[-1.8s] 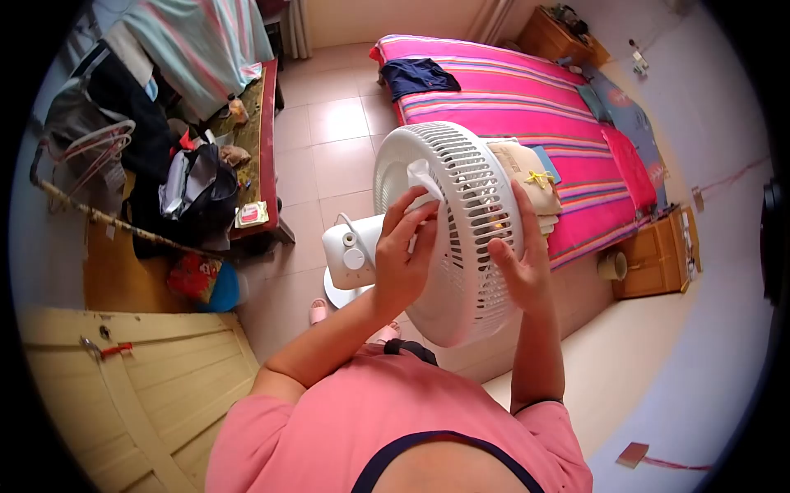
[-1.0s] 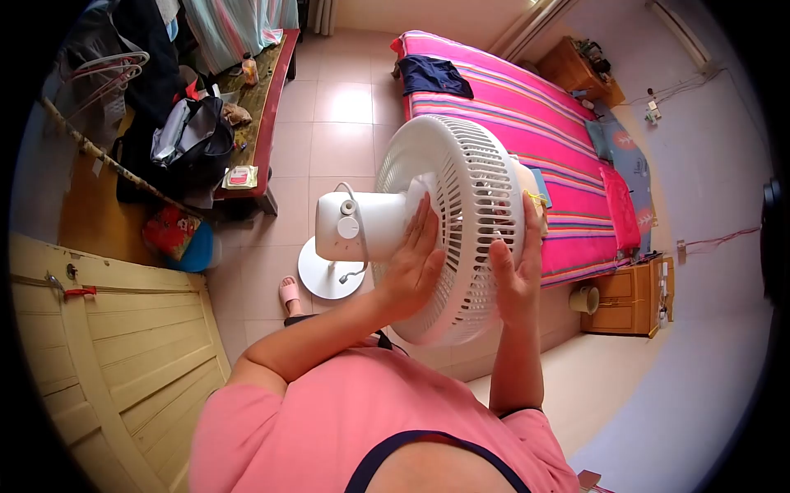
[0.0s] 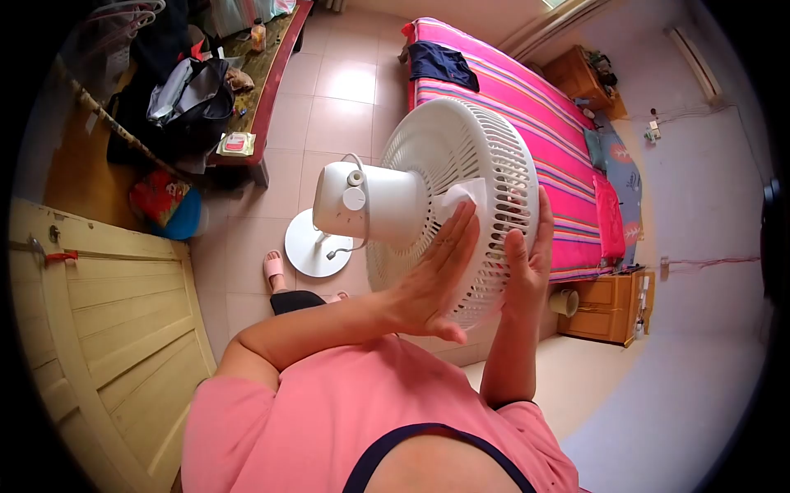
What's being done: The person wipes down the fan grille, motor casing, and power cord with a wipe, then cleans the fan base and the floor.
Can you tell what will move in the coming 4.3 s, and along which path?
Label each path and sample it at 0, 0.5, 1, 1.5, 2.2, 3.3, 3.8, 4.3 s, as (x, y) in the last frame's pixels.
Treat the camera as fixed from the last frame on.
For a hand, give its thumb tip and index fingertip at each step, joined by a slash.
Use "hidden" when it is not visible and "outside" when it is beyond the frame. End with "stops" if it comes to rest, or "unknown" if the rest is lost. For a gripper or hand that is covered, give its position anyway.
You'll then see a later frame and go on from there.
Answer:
white wet wipe: (462, 197) (432, 220) (423, 228) (423, 231) (423, 235) (416, 274) (395, 260) (475, 168)
left hand: (464, 345)/(467, 219) (441, 343)/(443, 236) (421, 335)/(427, 243) unknown
right hand: (517, 228)/(539, 190) (513, 230)/(539, 191) (517, 229)/(539, 194) (518, 228)/(539, 193) (518, 225)/(540, 191) (521, 227)/(540, 190) (520, 233)/(542, 195) (520, 208)/(545, 188)

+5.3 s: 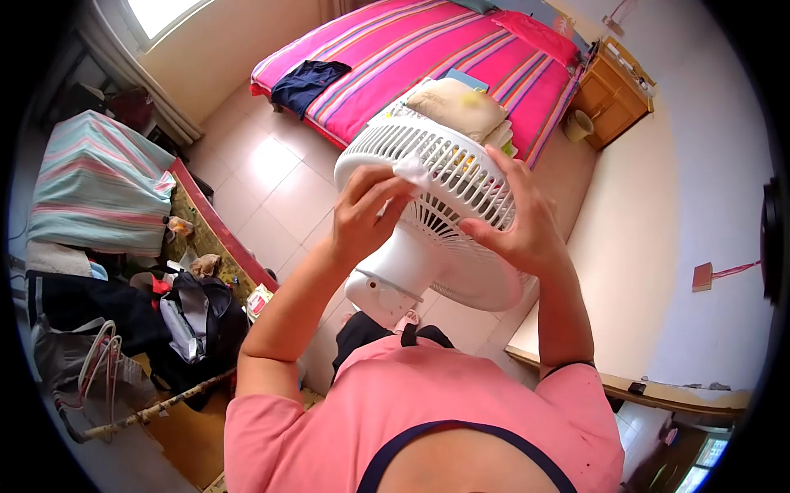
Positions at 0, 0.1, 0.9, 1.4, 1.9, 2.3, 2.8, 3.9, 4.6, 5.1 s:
white wet wipe: (412, 173) (413, 182) (401, 209) (401, 201) (387, 193) (396, 215) (380, 192) (380, 210) (349, 182) (350, 190)
left hand: (404, 188)/(407, 179) (403, 194)/(408, 186) (380, 213)/(391, 207) (381, 209)/(389, 201) (373, 206)/(377, 196) (380, 221)/(387, 213) (376, 202)/(373, 190) (365, 218)/(369, 211) (344, 190)/(344, 184) (349, 203)/(347, 198)
right hand: (467, 225)/(496, 152) (467, 223)/(495, 151) (455, 215)/(487, 145) (455, 215)/(489, 146) (455, 216)/(485, 146) (452, 214)/(486, 147) (452, 213)/(490, 149) (444, 210)/(488, 146) (436, 207)/(486, 146) (437, 208)/(487, 147)

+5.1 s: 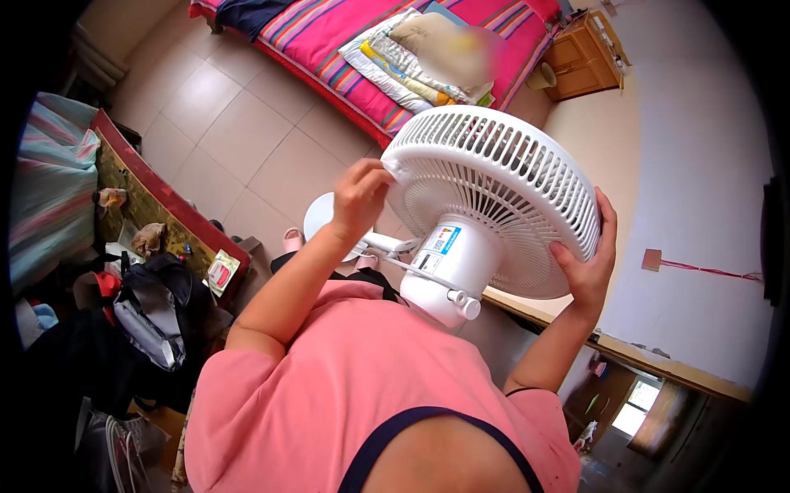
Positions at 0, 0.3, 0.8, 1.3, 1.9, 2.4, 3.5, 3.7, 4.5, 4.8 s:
white wet wipe: (394, 169) (456, 215) (437, 219) (433, 223) (432, 226) (443, 218) (404, 184) (388, 169) (425, 200) (435, 214)
left hand: (389, 184)/(394, 181) (434, 222)/(450, 218) (429, 225)/(434, 220) (426, 232)/(430, 225) (423, 234)/(428, 229) (436, 227)/(442, 216) (396, 193)/(401, 174) (381, 178)/(375, 166) (414, 199)/(426, 194) (424, 212)/(430, 205)

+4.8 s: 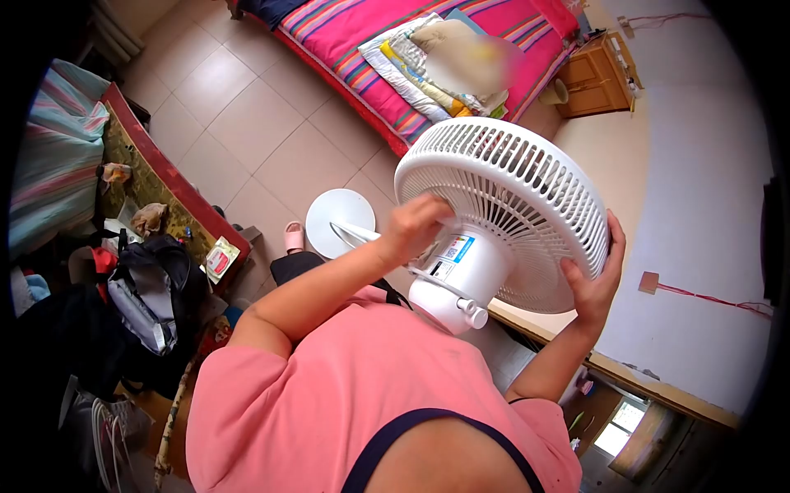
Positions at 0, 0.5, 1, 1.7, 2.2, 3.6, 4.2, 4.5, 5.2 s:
white wet wipe: (449, 219) (464, 229) (465, 228) (425, 202) (472, 214) (569, 224) (592, 284) (549, 310) (529, 292)
left hand: (438, 217)/(446, 210) (451, 223)/(464, 219) (455, 222)/(468, 218) (420, 197)/(427, 194) (458, 208)/(477, 208) (479, 192)/(551, 146) (528, 240)/(605, 182) (540, 259)/(606, 210) (535, 237)/(602, 202)

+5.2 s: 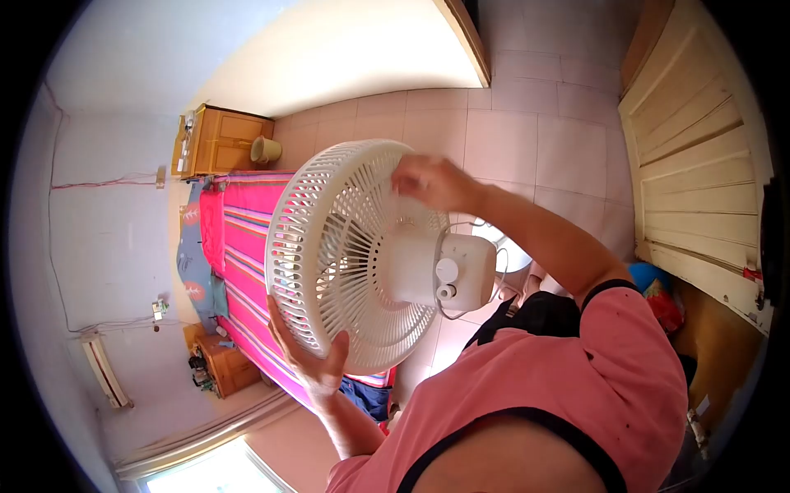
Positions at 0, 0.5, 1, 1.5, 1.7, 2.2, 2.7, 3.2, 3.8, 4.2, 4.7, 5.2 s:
white wet wipe: (397, 187) (405, 181) (396, 223) (441, 159) (419, 222) (434, 202) (449, 181) (426, 226) (431, 216) (451, 185) (423, 226) (446, 173)
right hand: (400, 191)/(396, 185) (390, 192)/(387, 177) (405, 226)/(403, 221) (438, 186)/(436, 177) (425, 224)/(423, 217) (435, 205)/(436, 196) (446, 195)/(447, 192) (432, 227)/(435, 222) (434, 219)/(434, 214) (449, 194)/(450, 192) (429, 225)/(428, 220) (442, 180)/(443, 178)

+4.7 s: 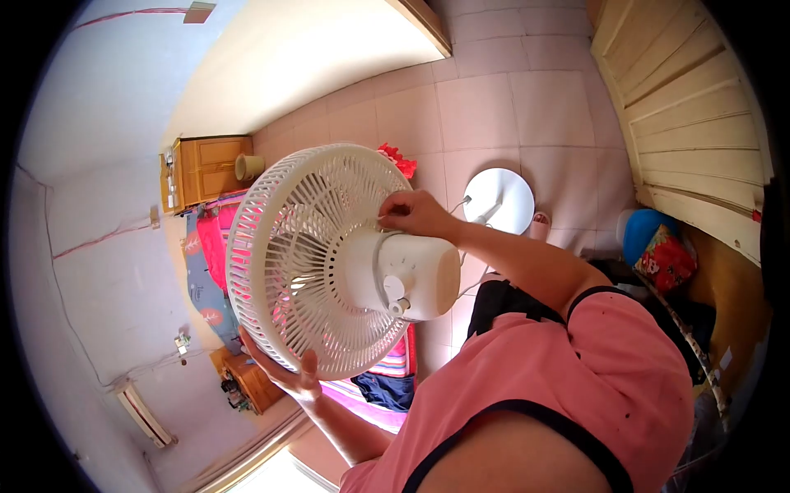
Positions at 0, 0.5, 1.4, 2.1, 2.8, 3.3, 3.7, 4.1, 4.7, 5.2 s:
white wet wipe: (379, 224) (392, 164) (376, 156) (361, 153) (358, 191) (337, 148) (331, 152) (345, 207) (340, 194) (312, 170)
right hand: (384, 223)/(383, 217) (389, 172)/(391, 169) (377, 171)/(374, 157) (358, 164)/(360, 160) (356, 192)/(357, 189) (340, 172)/(339, 163) (338, 166)/(337, 159) (354, 201)/(347, 194) (339, 193)/(339, 178) (318, 186)/(323, 174)

